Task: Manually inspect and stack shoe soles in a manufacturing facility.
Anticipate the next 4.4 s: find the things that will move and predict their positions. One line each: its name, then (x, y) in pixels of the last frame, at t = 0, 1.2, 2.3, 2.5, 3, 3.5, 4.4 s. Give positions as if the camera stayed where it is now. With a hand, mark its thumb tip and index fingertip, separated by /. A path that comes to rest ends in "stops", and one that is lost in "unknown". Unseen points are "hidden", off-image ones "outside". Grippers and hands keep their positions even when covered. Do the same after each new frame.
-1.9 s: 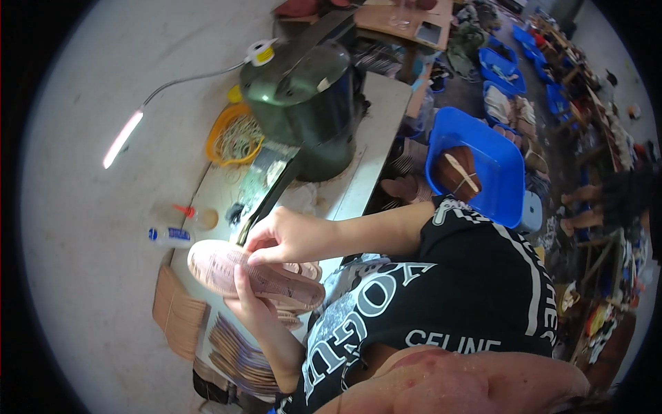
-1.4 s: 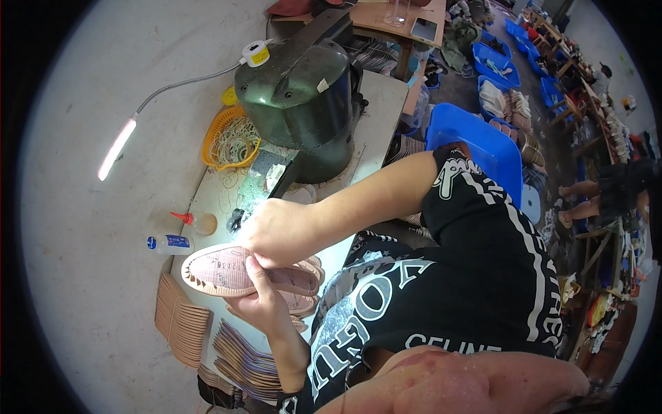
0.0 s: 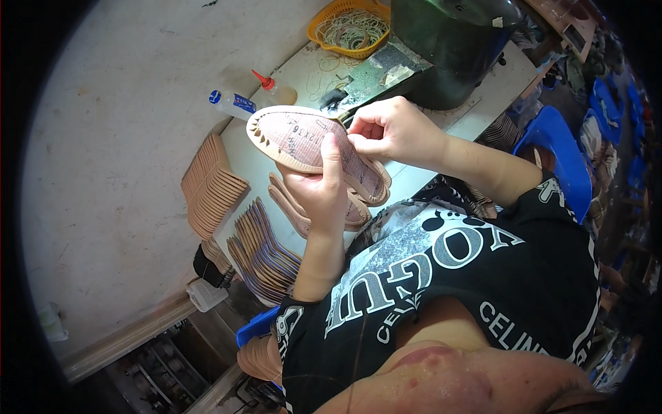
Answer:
pink insole with tan edging: (319, 148) (328, 135) (297, 170) (299, 171) (295, 169) (308, 164) (294, 178)
left hand: (330, 140)/(298, 128) (293, 113)/(292, 111) (319, 190)/(320, 154) (338, 189)/(340, 163) (323, 170)/(325, 154) (282, 144)/(270, 136) (267, 198)/(270, 191)
right hand: (355, 144)/(357, 139) (358, 144)/(357, 159) (344, 168)/(348, 158) (346, 168)/(356, 160) (343, 161)/(352, 151) (357, 186)/(354, 200) (342, 216)/(343, 214)

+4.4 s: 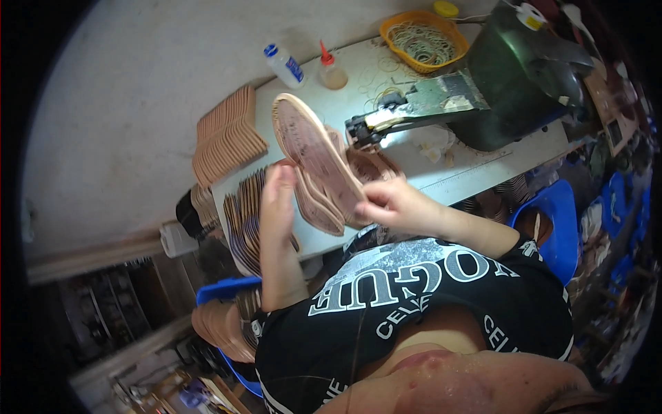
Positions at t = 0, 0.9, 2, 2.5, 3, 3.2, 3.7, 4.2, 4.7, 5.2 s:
pink insole with tan edging: (319, 157) (343, 190) stops
pink insole with tan edging: hidden (304, 175) (352, 155) (365, 133) (365, 120) (360, 121) (353, 116) (342, 150) (385, 165) (374, 142)
left hand: (292, 167)/(296, 161) (317, 215)/(310, 220) (368, 148)/(349, 134) (352, 96)/(341, 94) (355, 85)/(343, 93) (349, 85)/(342, 95) (357, 112)/(352, 105) (361, 121)/(349, 130) (369, 136)/(356, 151) (354, 111)/(343, 127)
right hand: (362, 211)/(362, 209) (327, 212)/(313, 189) (369, 186)/(375, 190) (386, 166)/(372, 162) (388, 165)/(378, 174) (380, 151)/(366, 159) (379, 119)/(360, 136) (377, 119)/(363, 131) (385, 141)/(375, 144) (390, 197)/(380, 198)

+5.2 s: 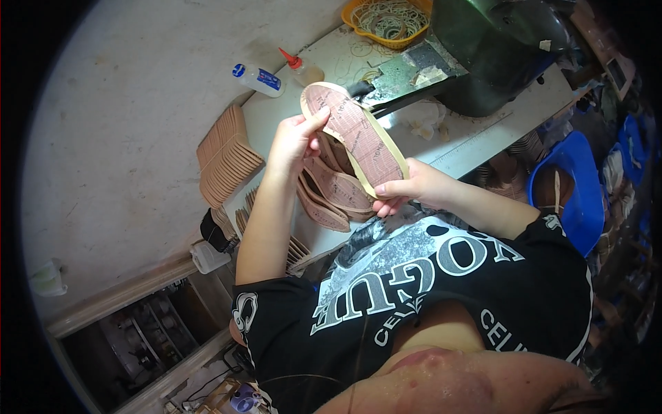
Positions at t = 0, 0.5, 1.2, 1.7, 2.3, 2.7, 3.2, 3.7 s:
pink insole with tan edging: (355, 137) (341, 108) (321, 137) (346, 171) (377, 144) (337, 144) (331, 162) hidden
left hand: (328, 111)/(323, 128) (310, 79)/(291, 83) (341, 113)/(332, 124) (348, 119)/(347, 138) (340, 101)/(322, 132) (274, 109)/(300, 124) (289, 232)/(286, 237) (334, 201)/(320, 202)
right hand: (379, 190)/(373, 191) (352, 132)/(344, 144) (352, 115)/(340, 128) (367, 122)/(358, 140) (391, 142)/(382, 142) (341, 170)/(332, 163) (353, 184)/(334, 152) (345, 168)/(328, 154)

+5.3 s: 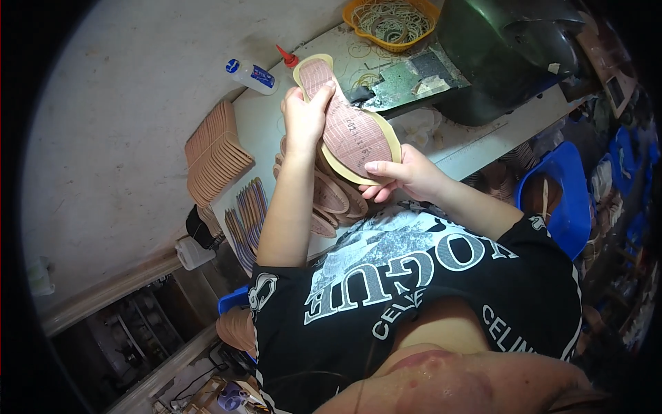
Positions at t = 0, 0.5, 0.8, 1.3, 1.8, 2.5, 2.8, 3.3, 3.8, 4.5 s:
pink insole with tan edging: (344, 122) (332, 120) (326, 120) (309, 146) (372, 161) (348, 143) (339, 120) (331, 111) (310, 125) (308, 166)
left hand: (329, 86)/(321, 92) (332, 122)/(334, 104) (325, 117)/(319, 108) (326, 121)/(317, 131) (349, 128)/(348, 165) (320, 102)/(316, 135) (313, 81)/(293, 107) (335, 118)/(322, 104) (329, 119)/(319, 122) (332, 118)/(332, 131)
right hand: (371, 167)/(361, 170) (346, 130)/(335, 142) (346, 122)/(333, 131) (347, 120)/(337, 136) (358, 148)/(351, 141) (366, 188)/(361, 192) (361, 140)/(353, 149) (350, 129)/(342, 140) (352, 118)/(338, 133) (347, 112)/(339, 122)

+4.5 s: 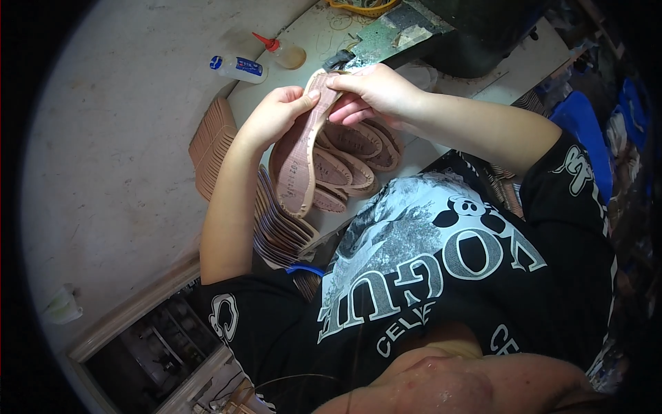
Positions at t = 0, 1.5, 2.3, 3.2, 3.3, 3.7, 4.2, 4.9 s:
pink insole with tan edging: (301, 145) (307, 165) hidden hidden hidden hidden hidden hidden
pink insole with tan edging: hidden hidden (312, 141) (333, 97) (331, 95) (324, 101) (313, 101) (326, 143)
left hand: (319, 92)/(323, 106) (295, 217)/(281, 220) (308, 131)/(311, 113) (315, 65)/(307, 71) (314, 63)/(308, 69) (306, 63)/(284, 59) (319, 99)/(309, 92) (320, 93)/(316, 123)
right hand: (331, 82)/(327, 95) (349, 225)/(328, 204) (339, 135)/(331, 151) (358, 113)/(347, 114) (360, 123)/(353, 126) (339, 114)/(335, 128) (334, 105)/(322, 118) (337, 95)/(336, 109)

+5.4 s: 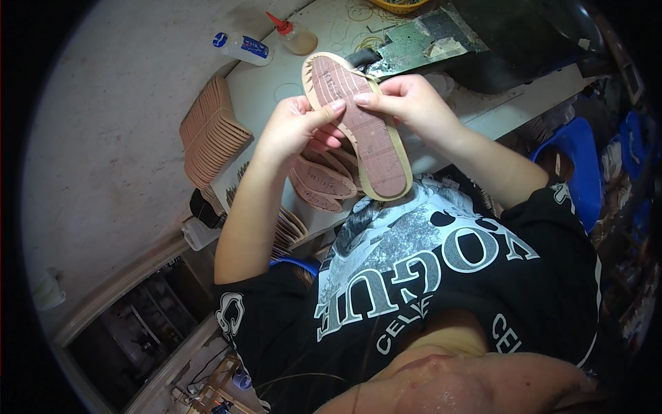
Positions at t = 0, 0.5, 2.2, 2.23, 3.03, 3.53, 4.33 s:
pink insole with tan edging: (361, 124) (354, 108) (329, 153) (328, 154) (377, 126) (311, 149) hidden
left hand: (342, 103)/(339, 116) (325, 75)/(321, 97) (345, 99)/(344, 114) (344, 99)/(343, 113) (343, 85)/(319, 122) (245, 118)/(266, 123) (345, 197)/(335, 199)
right hand: (362, 104)/(366, 112) (373, 169)/(369, 169) (352, 83)/(347, 103) (351, 84)/(346, 104) (408, 148)/(397, 149) (327, 182)/(323, 169) (323, 152)/(311, 153)

